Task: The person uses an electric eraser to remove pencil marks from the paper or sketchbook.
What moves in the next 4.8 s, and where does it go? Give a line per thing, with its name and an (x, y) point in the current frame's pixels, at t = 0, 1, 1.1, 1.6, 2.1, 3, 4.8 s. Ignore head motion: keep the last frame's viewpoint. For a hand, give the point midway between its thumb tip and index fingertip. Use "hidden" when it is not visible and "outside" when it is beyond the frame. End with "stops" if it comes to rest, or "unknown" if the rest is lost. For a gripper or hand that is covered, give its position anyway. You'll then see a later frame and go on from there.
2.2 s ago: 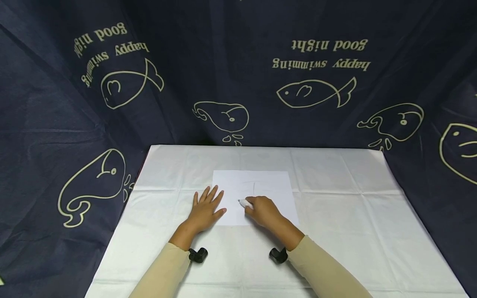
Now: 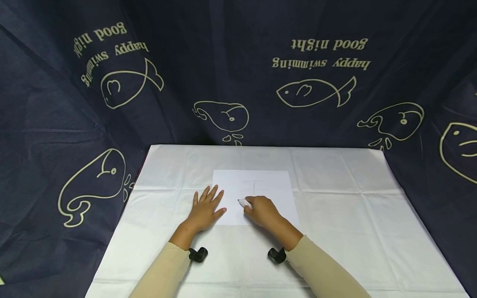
white electric eraser: (244, 204) (242, 205) (245, 204) (244, 205) (253, 202) (261, 201) (261, 199)
right hand: (249, 204) (247, 206) (249, 205) (249, 206) (257, 204) (266, 202) (266, 200)

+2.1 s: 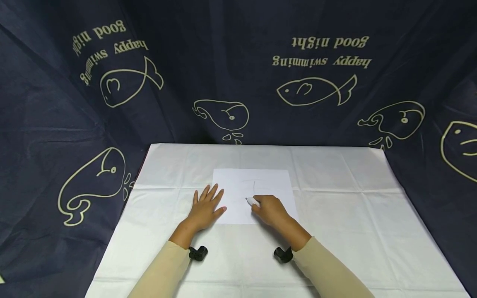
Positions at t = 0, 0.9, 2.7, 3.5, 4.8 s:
right hand: (257, 203) (266, 201) stops

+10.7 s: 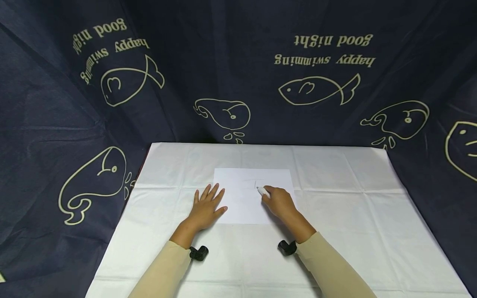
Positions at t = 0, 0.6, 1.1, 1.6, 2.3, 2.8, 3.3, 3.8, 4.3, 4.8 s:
white electric eraser: (263, 191) (269, 192) (274, 192) (273, 193) (265, 192) (265, 192) (273, 193) (274, 193) (271, 193) (278, 193)
right hand: (268, 192) (275, 192) (280, 192) (279, 193) (270, 193) (270, 192) (278, 193) (280, 193) (277, 193) (284, 194)

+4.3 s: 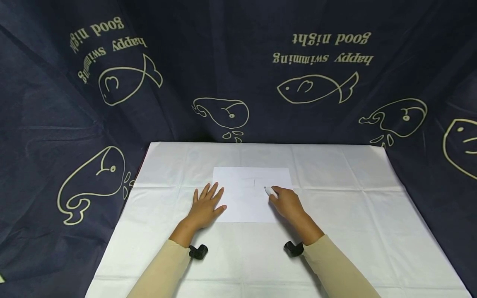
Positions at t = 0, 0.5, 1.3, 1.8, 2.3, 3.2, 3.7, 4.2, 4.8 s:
white electric eraser: (270, 191) (277, 192) (274, 192) (275, 193) (271, 191) (262, 190) stops
right hand: (276, 192) (283, 193) (280, 193) (282, 193) (276, 192) (267, 190) stops

